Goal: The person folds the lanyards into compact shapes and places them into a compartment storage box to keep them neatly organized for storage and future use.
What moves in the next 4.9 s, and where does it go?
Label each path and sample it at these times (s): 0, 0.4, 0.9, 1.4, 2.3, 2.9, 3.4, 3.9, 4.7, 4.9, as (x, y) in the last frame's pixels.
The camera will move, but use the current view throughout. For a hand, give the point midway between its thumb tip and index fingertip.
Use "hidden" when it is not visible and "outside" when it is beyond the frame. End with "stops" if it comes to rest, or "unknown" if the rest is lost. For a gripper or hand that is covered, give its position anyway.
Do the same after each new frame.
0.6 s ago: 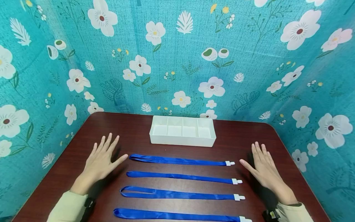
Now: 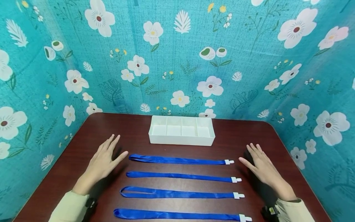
left hand: (125, 145) (130, 148) (132, 152) (134, 152) (136, 155) (136, 156) (134, 157) (132, 159) stops
right hand: (248, 153) (242, 158) (237, 160) (234, 162) (231, 162) stops

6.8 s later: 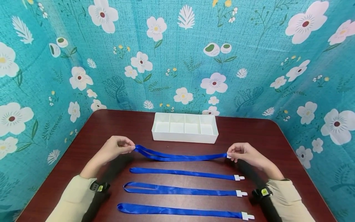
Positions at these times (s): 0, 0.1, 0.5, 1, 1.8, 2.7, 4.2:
blue lanyard with white clip: (182, 158) (182, 158) (182, 158) (183, 158) (183, 159) (180, 161) (185, 145)
left hand: (137, 148) (137, 148) (139, 144) (144, 140) (155, 137) (168, 137) (188, 133)
right hand: (231, 155) (231, 155) (231, 154) (228, 151) (218, 148) (203, 143) (191, 134)

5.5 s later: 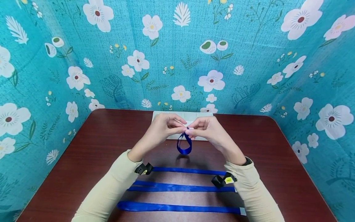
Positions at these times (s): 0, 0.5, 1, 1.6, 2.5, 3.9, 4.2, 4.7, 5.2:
blue lanyard with white clip: (185, 143) (185, 141) (185, 138) (183, 135) (185, 132) (192, 131) stops
left hand: (189, 127) (192, 127) (192, 131) (188, 145) (184, 151) (172, 144) (172, 144) (172, 143) (170, 141)
right hand: (190, 130) (193, 128) (195, 126) (195, 122) (200, 119) (222, 120) (224, 121) (225, 123) (224, 125)

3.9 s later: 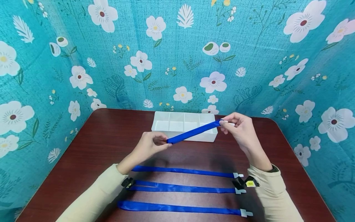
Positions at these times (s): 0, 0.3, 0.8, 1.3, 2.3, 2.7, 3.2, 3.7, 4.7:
left hand: (173, 144) (174, 144) (174, 143) (172, 141) (174, 137) (175, 137) (179, 135) (182, 134) (190, 132)
right hand: (224, 121) (226, 122) (227, 124) (225, 126) (220, 128) (217, 129) (212, 130) (206, 130) (198, 131)

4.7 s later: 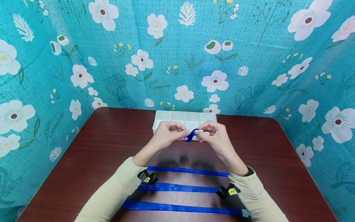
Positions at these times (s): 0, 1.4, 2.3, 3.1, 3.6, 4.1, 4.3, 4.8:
blue lanyard with white clip: (192, 134) (192, 131) (192, 125) (196, 128) (197, 128) (191, 131) (192, 130) (195, 129)
left hand: (191, 132) (194, 129) (195, 128) (197, 129) (197, 127) (195, 130) (194, 132) (193, 134)
right hand: (199, 131) (196, 131) (195, 130) (198, 129) (201, 128) (204, 127) (206, 126) (209, 125)

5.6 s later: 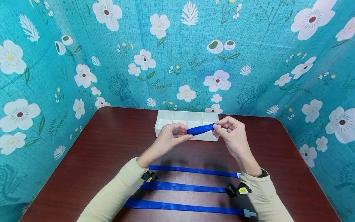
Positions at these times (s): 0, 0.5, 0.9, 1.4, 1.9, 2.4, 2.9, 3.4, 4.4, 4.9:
left hand: (194, 135) (193, 137) (194, 136) (192, 135) (191, 134) (190, 134) (193, 131) (195, 131) (198, 127) (198, 125)
right hand: (217, 126) (217, 128) (216, 130) (215, 130) (213, 130) (211, 131) (208, 132) (204, 132) (201, 132) (198, 130)

